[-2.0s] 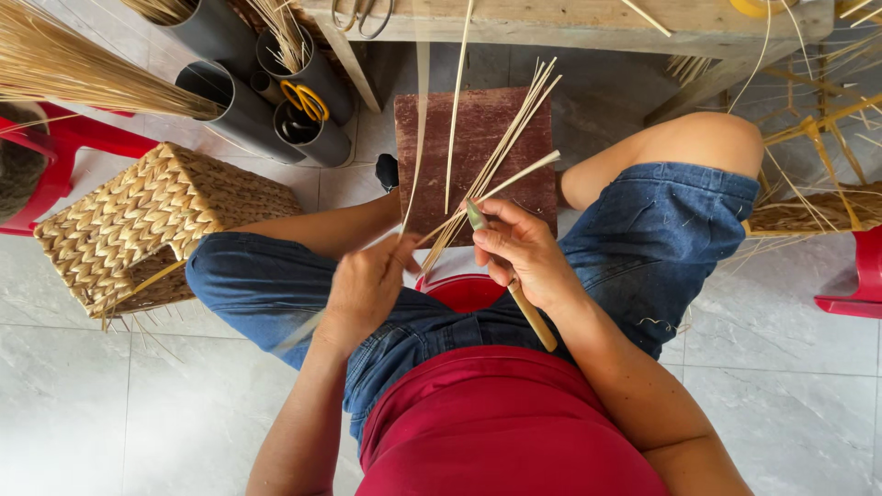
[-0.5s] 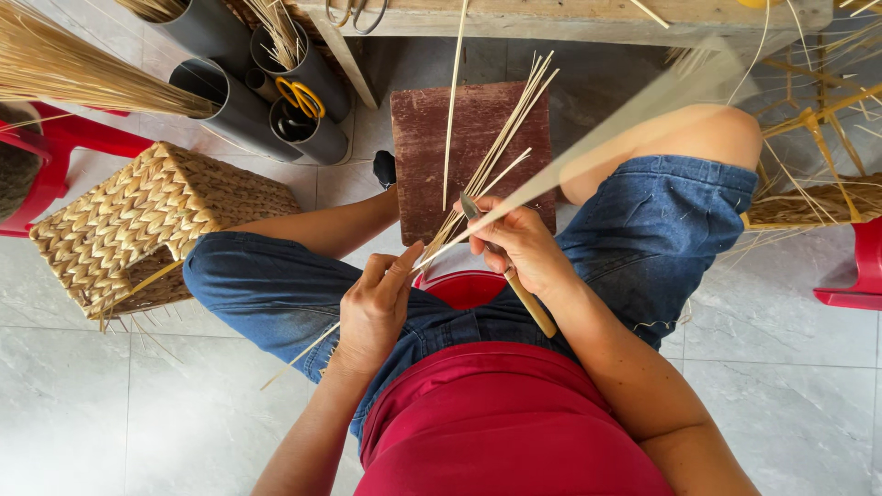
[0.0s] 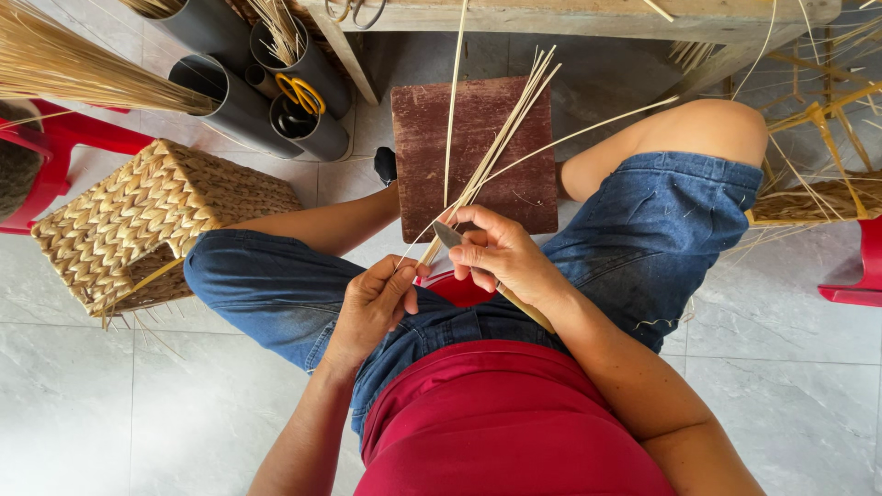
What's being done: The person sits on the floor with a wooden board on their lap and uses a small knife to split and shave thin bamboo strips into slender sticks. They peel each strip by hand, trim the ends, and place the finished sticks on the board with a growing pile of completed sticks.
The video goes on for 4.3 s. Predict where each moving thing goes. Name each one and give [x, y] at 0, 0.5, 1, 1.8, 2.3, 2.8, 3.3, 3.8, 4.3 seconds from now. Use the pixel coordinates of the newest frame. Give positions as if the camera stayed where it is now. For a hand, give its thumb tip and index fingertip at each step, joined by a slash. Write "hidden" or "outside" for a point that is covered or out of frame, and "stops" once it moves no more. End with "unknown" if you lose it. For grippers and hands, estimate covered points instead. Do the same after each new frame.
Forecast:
small knife with wooden handle: [493, 280] [532, 245] [546, 249] [531, 256] [506, 275] [480, 257] [537, 283] [726, 310] [675, 276]
thin bamboo strip: [517, 163] [501, 183] [467, 197] [473, 193] [452, 130] [397, 133] [351, 113] [268, 105] [304, 96]
thin bamboo sliver: hidden hidden hidden hidden hidden hidden [393, 190] [284, 130] [326, 136]
left hand: [410, 271]/[428, 274] [399, 289]/[416, 297] [393, 284]/[411, 295] [400, 284]/[422, 290] [437, 200]/[449, 184] [409, 152]/[427, 161] [339, 90]/[359, 102] [174, 67]/[203, 65] [234, 54]/[262, 50]
right hand: [456, 249]/[442, 223] [506, 196]/[499, 180] [536, 191]/[500, 172] [526, 193]/[495, 168] [484, 223]/[461, 201] [452, 256]/[438, 216] [516, 291]/[493, 259] [776, 289]/[750, 244] [672, 225]/[652, 206]

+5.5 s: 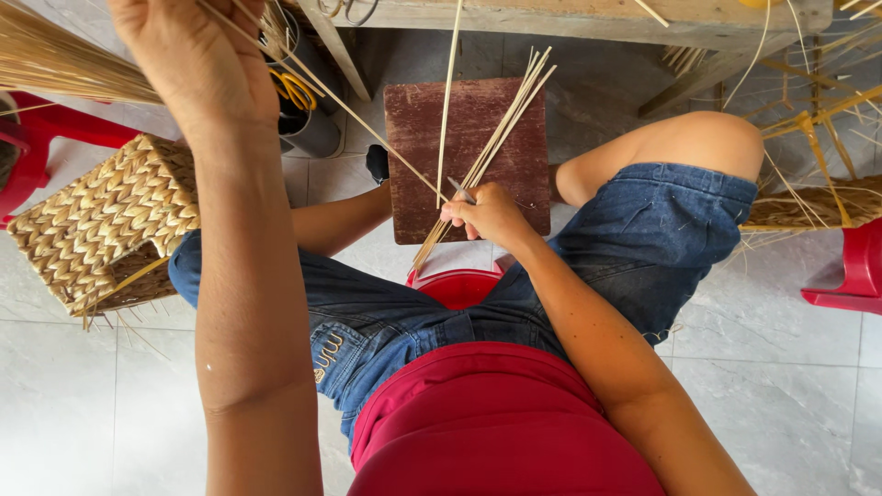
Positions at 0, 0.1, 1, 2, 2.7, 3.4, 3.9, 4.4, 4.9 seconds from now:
small knife with wooden handle: [473, 204] [468, 210] [490, 230] [514, 291] [559, 256] [513, 300] [569, 257] [597, 259] [510, 298]
thin bamboo strip: [283, 52] [284, 37] [388, 113] [501, 188] [517, 226] [519, 194] [517, 219] [343, 171] [381, 227]
thin bamboo sliver: [372, 132] [374, 136] [476, 170] [487, 140] hidden hidden hidden hidden hidden
right hand: [435, 204]/[437, 211] [428, 215]/[430, 216] [461, 173]/[455, 173] [486, 266]/[475, 221] [545, 205]/[542, 204] [483, 263]/[467, 228] [557, 205]/[547, 196] [602, 200]/[583, 179] [486, 251]/[466, 218]

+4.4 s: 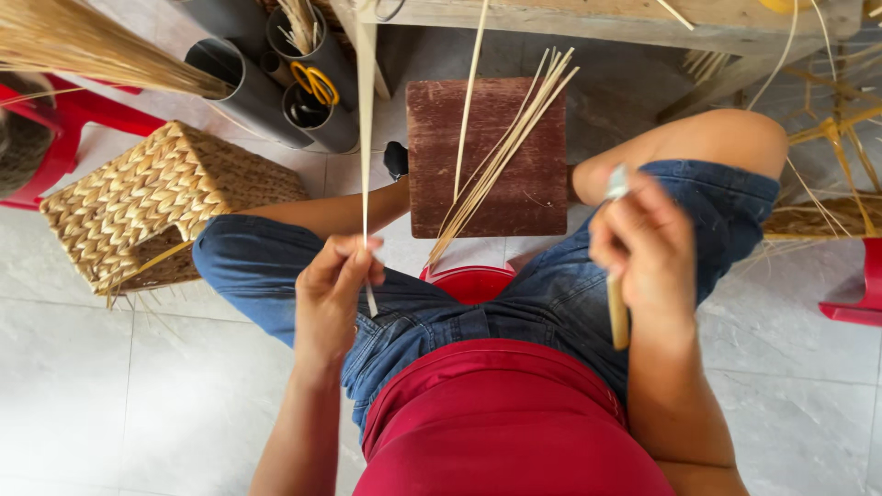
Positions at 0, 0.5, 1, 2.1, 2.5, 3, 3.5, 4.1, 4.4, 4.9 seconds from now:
small knife with wooden handle: [616, 262] [526, 298] [571, 270] [651, 239] [542, 292] [640, 244] [587, 236] [621, 218] [603, 223] [574, 247]
thin bamboo strip: [365, 165] [387, 223] [465, 233] [497, 249] [534, 222] [489, 200] [570, 157] [525, 179] [496, 149] [529, 150]
left hand: [365, 252]/[376, 245] [433, 226]/[437, 223] [449, 255]/[449, 225] [424, 301]/[436, 306] [446, 293]/[458, 298] [417, 275]/[433, 274] [466, 251]/[480, 255] [440, 254]/[451, 261] [470, 192]/[471, 187] [477, 154]/[451, 146]
right hand: [624, 203]/[604, 182] [504, 250]/[485, 216] [567, 214]/[547, 189] [668, 173]/[657, 168] [513, 251]/[502, 232] [649, 179]/[636, 154] [571, 181]/[558, 150] [636, 156]/[638, 123] [613, 158]/[610, 133] [573, 186]/[559, 170]

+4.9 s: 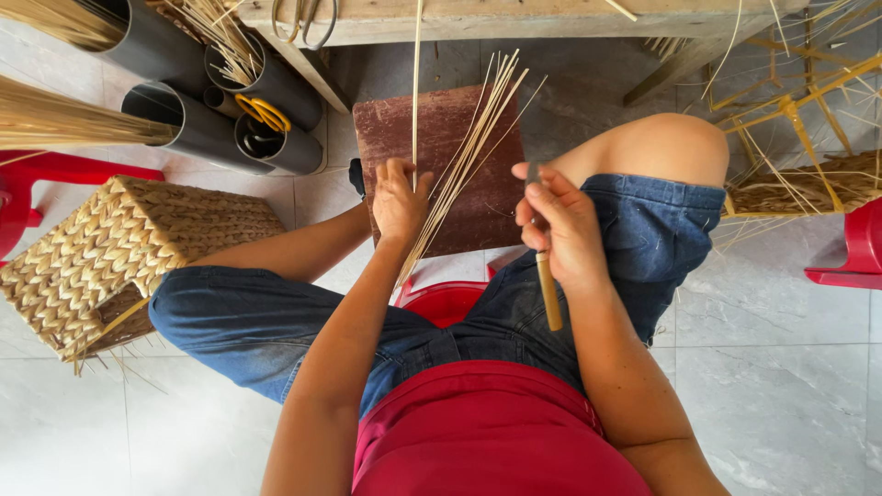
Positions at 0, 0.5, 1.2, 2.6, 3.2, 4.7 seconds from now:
small knife with wooden handle: [542, 248] [518, 257] [509, 285] [525, 358] [521, 378] [516, 385]
long thicker bamboo strip: [416, 85] [398, 23] [285, 123] [301, 293] [289, 295] [284, 305]
left hand: [437, 160]/[411, 154] [396, 122]/[390, 119] [419, 214]/[418, 212] [443, 299]/[444, 279] [439, 330]/[446, 310] [443, 334]/[447, 315]
right hand: [533, 186]/[519, 171] [500, 206]/[488, 187] [449, 249]/[455, 249] [516, 332]/[465, 268] [515, 355]/[463, 301] [509, 359]/[464, 315]

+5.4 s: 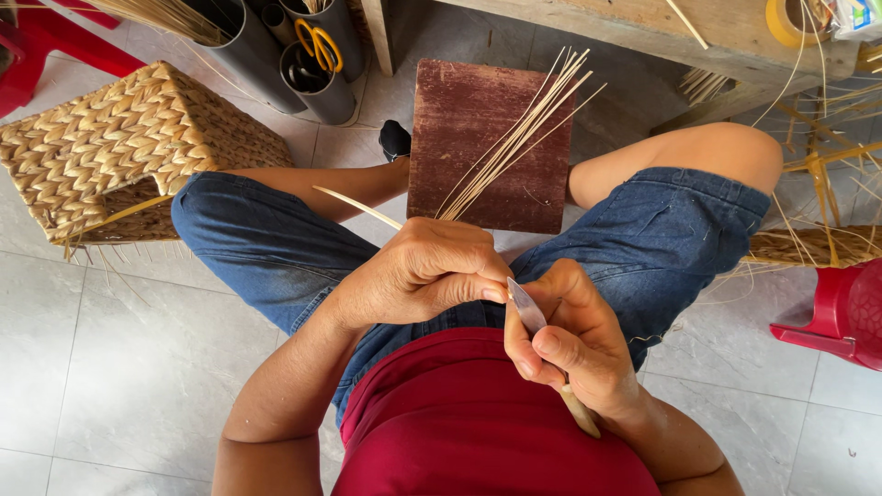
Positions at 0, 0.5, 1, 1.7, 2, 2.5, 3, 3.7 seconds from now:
small knife with wooden handle: [553, 360] [551, 353] [559, 352] [556, 331] [562, 332] [557, 331] [556, 331] [563, 314]
left hand: [502, 302]/[505, 292] [505, 302]/[506, 292] [501, 302]/[502, 291] [513, 292]/[508, 279] [507, 287]/[513, 270] [503, 289]/[514, 282] [512, 297]/[514, 285] [509, 277]/[513, 260]
right hand: [551, 332]/[524, 300] [547, 323]/[530, 299] [559, 326]/[527, 288] [565, 296]/[529, 279] [565, 299]/[541, 286] [552, 290]/[543, 287] [571, 305]/[536, 289] [573, 267]/[547, 266]

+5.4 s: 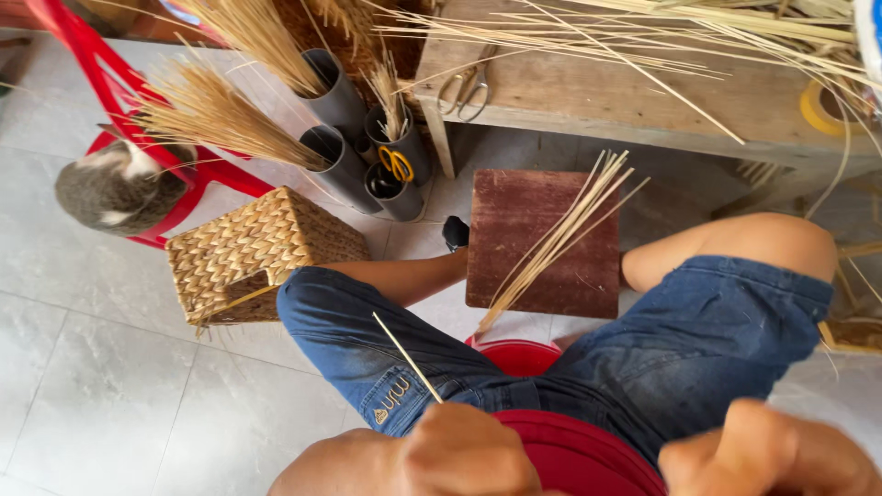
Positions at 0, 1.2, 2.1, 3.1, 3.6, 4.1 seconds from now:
small knife with wooden handle: hidden [626, 435] [608, 359] [602, 320] [616, 278] [590, 288]
long thicker bamboo strip: [430, 389] [560, 368] [549, 293] [553, 259] [538, 242] [561, 240]
left hand: outside/[518, 486] [542, 374]/[542, 363] [528, 297]/[530, 294] [522, 269]/[527, 267] [529, 246]/[532, 251] [518, 241]/[520, 236]

